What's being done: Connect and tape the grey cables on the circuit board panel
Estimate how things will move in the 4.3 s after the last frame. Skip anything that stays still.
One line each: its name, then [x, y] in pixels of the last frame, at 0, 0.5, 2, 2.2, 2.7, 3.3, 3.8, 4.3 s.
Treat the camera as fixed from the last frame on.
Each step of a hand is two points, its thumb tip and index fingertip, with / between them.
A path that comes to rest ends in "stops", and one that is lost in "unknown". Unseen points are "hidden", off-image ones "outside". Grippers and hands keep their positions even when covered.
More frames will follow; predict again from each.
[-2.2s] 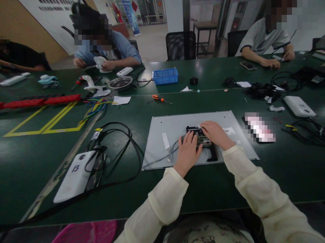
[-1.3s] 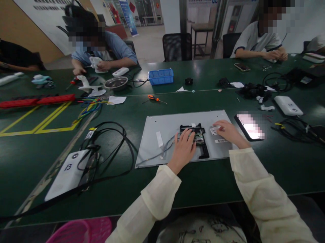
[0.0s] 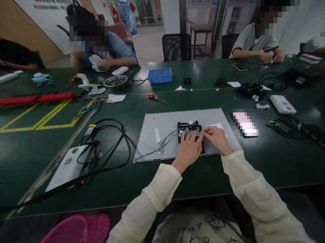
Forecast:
left hand: [201, 144]/[203, 136] [201, 144]/[203, 136] [200, 143]/[201, 134] [199, 143]/[200, 134] [200, 144]/[202, 135] [200, 145]/[202, 137] [164, 130]/[165, 121] [155, 131]/[157, 130]

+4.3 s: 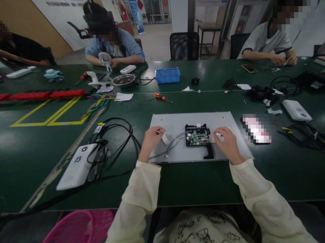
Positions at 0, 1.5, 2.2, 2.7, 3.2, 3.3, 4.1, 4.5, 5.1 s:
long white tape strip: [165, 138] [173, 142] [173, 143] [175, 144] [177, 146] [177, 146] [177, 146] [176, 146] [173, 144]
left hand: [164, 132]/[165, 131] [174, 152]/[177, 145] [174, 148]/[175, 144] [175, 146]/[175, 141] [172, 144]/[173, 141] [172, 144]/[173, 140] [171, 144]/[173, 141] [170, 144]/[173, 141] [169, 142]/[171, 142]
right hand: [217, 136]/[213, 134] [179, 169]/[175, 155] [180, 163]/[176, 156] [181, 164]/[177, 156] [182, 162]/[177, 158] [181, 161]/[176, 156] [181, 165]/[176, 156] [183, 167]/[178, 157] [197, 156]/[190, 147]

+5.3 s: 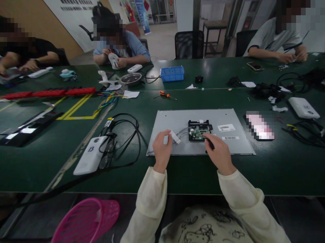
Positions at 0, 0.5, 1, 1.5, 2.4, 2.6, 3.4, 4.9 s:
long white tape strip: [175, 137] [173, 135] [169, 131] stops
short white tape strip: [214, 135] [214, 134] [214, 134] [213, 136] [227, 127] [227, 127] [227, 127] [223, 127]
small white tape square: [201, 122] [201, 122] [201, 122] [201, 122] [201, 121] [202, 121] [215, 120] [215, 120]
left hand: [170, 135]/[171, 134] [180, 144]/[183, 139] [168, 139]/[172, 135] [169, 139]/[172, 132] [173, 141]/[177, 135] [173, 141]/[177, 135] [174, 141]/[178, 136] [175, 142]/[179, 138]
right hand: [207, 142]/[203, 135] [215, 138]/[212, 130] [215, 136]/[213, 132] [215, 136]/[216, 135] [203, 124]/[200, 121] [202, 122]/[200, 123] [227, 123]/[221, 119] [227, 127]/[223, 125]

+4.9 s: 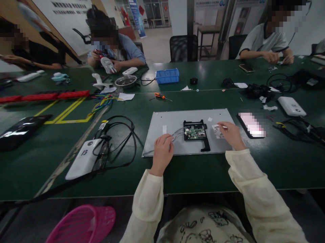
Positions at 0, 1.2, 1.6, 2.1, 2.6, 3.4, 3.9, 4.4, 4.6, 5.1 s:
small white tape square: [210, 119] [210, 119] [210, 119] [209, 121] [208, 120] [188, 122] hidden hidden hidden hidden
left hand: [170, 143]/[175, 139] [191, 131]/[189, 121] [190, 130]/[187, 119] [189, 129]/[188, 120] [188, 130]/[187, 121] [189, 130]/[186, 121] [190, 130]/[190, 122] [198, 138]/[202, 133] stops
right hand: [220, 126]/[217, 124] [194, 132]/[193, 121] [194, 132]/[194, 122] [209, 122]/[208, 119] [209, 120]/[208, 122] [190, 123]/[188, 124] [209, 120]/[205, 118] [218, 132]/[216, 129] [218, 133]/[217, 131] [213, 130]/[212, 128]

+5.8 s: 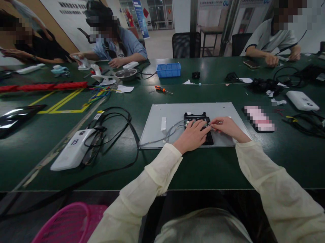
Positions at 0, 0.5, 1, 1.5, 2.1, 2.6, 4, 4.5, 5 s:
long white tape strip: [164, 124] [164, 124] [164, 124] [164, 124] [164, 124] [164, 124] [164, 124] [167, 123] [173, 130]
left hand: [207, 136]/[211, 128] [205, 137]/[211, 129] [205, 137]/[211, 129] [205, 136]/[211, 129] [193, 126]/[199, 118] [194, 126]/[199, 120] [163, 121]/[167, 118] [167, 117]/[166, 119] [172, 125]/[171, 124]
right hand: [211, 126]/[211, 126] [212, 126]/[209, 125] [212, 127]/[209, 125] [212, 126]/[209, 125] [219, 118]/[215, 115] [212, 123]/[208, 122] [209, 124]/[206, 123] [204, 125]/[199, 122] [198, 131]/[192, 124]

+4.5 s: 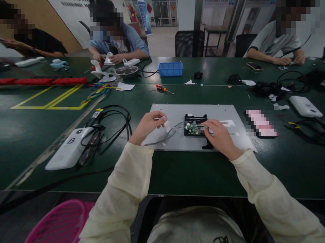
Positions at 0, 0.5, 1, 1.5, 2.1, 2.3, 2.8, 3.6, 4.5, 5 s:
long white tape strip: [167, 125] [173, 133] [171, 131] [173, 134] [174, 136] [174, 135] [173, 135] stops
left hand: [167, 119]/[166, 120] [172, 128]/[171, 126] [169, 124]/[168, 118] [172, 134]/[173, 133] [172, 134]/[172, 133] [172, 133]/[172, 132] [170, 131]/[170, 131] stops
right hand: [206, 129]/[200, 126] [199, 135]/[193, 127] [182, 151]/[177, 136] [176, 152]/[174, 140] [177, 152]/[174, 143] [177, 152]/[174, 144] [177, 151]/[175, 145] stops

